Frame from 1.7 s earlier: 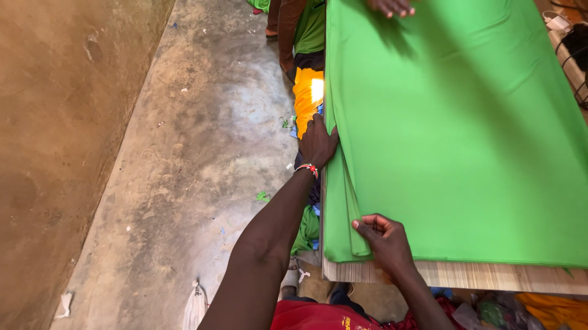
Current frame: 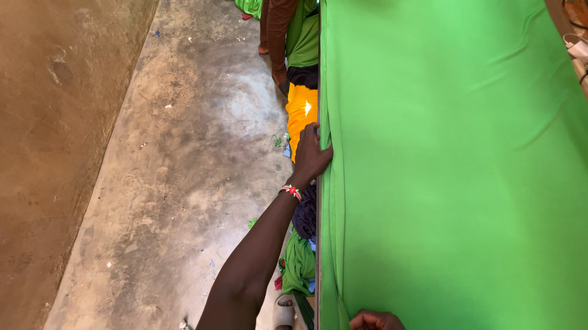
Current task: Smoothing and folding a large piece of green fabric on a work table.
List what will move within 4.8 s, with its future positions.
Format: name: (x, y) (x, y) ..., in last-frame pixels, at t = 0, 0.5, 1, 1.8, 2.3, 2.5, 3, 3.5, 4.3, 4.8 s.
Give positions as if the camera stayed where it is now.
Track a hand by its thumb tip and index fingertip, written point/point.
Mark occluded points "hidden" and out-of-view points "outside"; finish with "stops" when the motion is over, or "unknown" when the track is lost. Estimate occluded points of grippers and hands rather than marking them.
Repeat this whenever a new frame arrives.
green fabric sheet, smooth and folded: (450, 170) (444, 138) (450, 171) (479, 265) (474, 259) (472, 255) (457, 254) (459, 272) (448, 274) (453, 293)
left hand: (334, 144)/(318, 124) (331, 94)/(318, 88) (297, 130)/(291, 126) (323, 312)/(310, 301) (337, 258)/(331, 260) (357, 285)/(345, 271) (323, 315)/(319, 307) outside outside outside

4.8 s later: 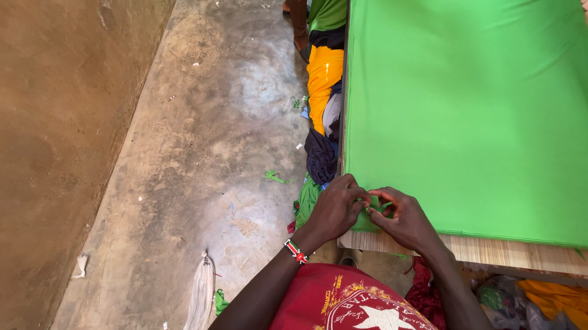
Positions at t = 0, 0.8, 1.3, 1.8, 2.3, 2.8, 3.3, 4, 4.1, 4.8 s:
green fabric sheet, smooth and folded: (467, 119) (467, 113) (473, 105) (478, 92) (471, 89) (467, 99) (462, 112) (472, 119) (477, 121) (492, 126)
left hand: (366, 202)/(364, 204) (378, 198)/(373, 199) (371, 160)/(366, 157) (364, 118)/(360, 113) (366, 91)/(365, 88) (347, 166)/(357, 168) (342, 223)/(344, 222) (350, 217)/(347, 219) (347, 217)/(346, 219) (380, 200)/(380, 185)
right hand: (367, 212)/(364, 195) (392, 198)/(394, 193) (397, 198)/(398, 195) (392, 201)/(393, 195) (392, 201)/(394, 196) (382, 204)/(385, 198) (356, 228)/(355, 223) (374, 216)/(366, 190) (369, 218)/(354, 200) (382, 227)/(374, 195)

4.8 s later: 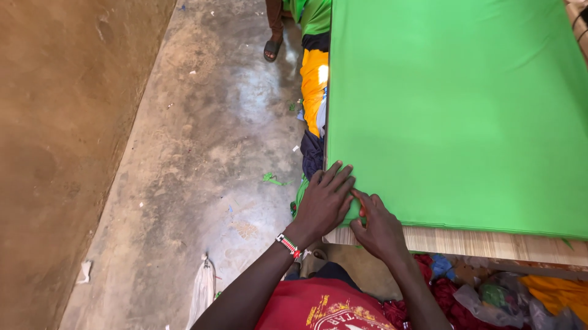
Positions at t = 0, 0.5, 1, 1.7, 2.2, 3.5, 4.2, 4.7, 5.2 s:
green fabric sheet, smooth and folded: (455, 119) (441, 89) stops
large green fabric sheet: hidden hidden outside outside (127, 75) (141, 141) (181, 113) (161, 118) (186, 110)
left hand: (353, 195)/(353, 181) (353, 181)/(352, 156) (296, 232)/(293, 232) (23, 128)/outside (87, 214)/(80, 197) (124, 264)/(119, 236) (105, 275)/(115, 274) (122, 247)/(125, 244) (127, 205)/(146, 222)
right hand: (358, 221)/(351, 191) (363, 223)/(353, 191) (352, 236)/(353, 200) (158, 89)/(185, 87) (116, 164)/(122, 145) (171, 229)/(178, 229) (220, 191)/(221, 186) (150, 222)/(149, 231) (156, 210)/(152, 215)

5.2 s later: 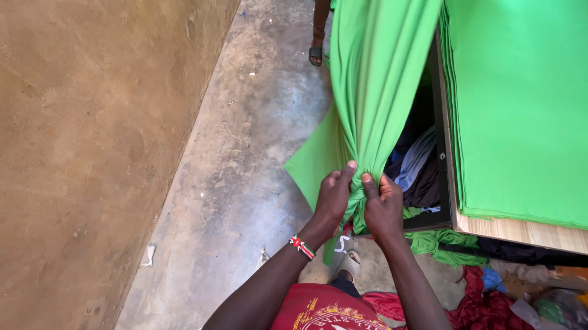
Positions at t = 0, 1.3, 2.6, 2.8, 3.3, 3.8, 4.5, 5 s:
large green fabric sheet: (377, 92) (355, 122) (349, 102) (337, 103) (347, 112) (336, 108) (328, 121) (330, 112)
left hand: (351, 165)/(353, 184) (254, 190)/(256, 188) (329, 164)/(340, 159) (330, 162)/(341, 158) (317, 189)/(321, 179) (322, 201)/(331, 207) (331, 184)/(324, 189) (332, 183)/(329, 184)
right hand: (367, 174)/(359, 178) (438, 202)/(428, 202) (390, 207)/(382, 204) (389, 206)/(382, 206) (382, 198)/(378, 200) (342, 204)/(342, 208) (328, 216)/(334, 212) (332, 211)/(338, 204)

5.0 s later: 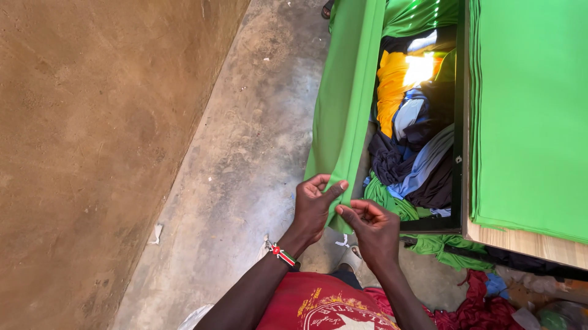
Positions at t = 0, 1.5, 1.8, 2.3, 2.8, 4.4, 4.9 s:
large green fabric sheet: (345, 105) (355, 99) (354, 100) (355, 96) (405, 92) hidden (393, 12)
left hand: (341, 180)/(337, 180) (342, 200)/(347, 202) (335, 196)/(344, 200) (353, 189)/(353, 194) (387, 185)/(384, 186) unknown
right hand: (339, 209)/(345, 202) (344, 212)/(345, 210) (338, 211)/(342, 210) (374, 185)/(368, 164) (398, 175)/(400, 179) (429, 158)/(412, 162) (348, 127)/(340, 117)

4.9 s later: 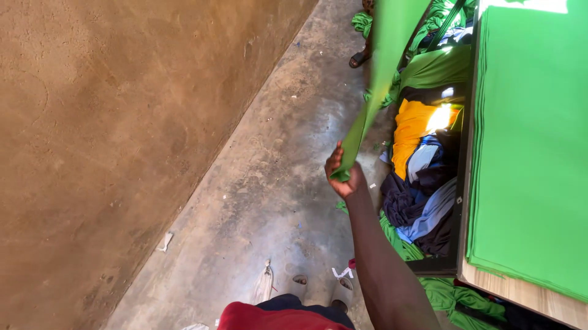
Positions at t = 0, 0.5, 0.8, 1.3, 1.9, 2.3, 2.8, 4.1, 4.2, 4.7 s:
large green fabric sheet: (386, 60) (302, 56) (419, 103) (583, 161) outside outside outside outside stops
right hand: (343, 151)/(337, 142) (434, 190)/(440, 195) (575, 226)/(581, 224) outside outside outside outside outside outside outside

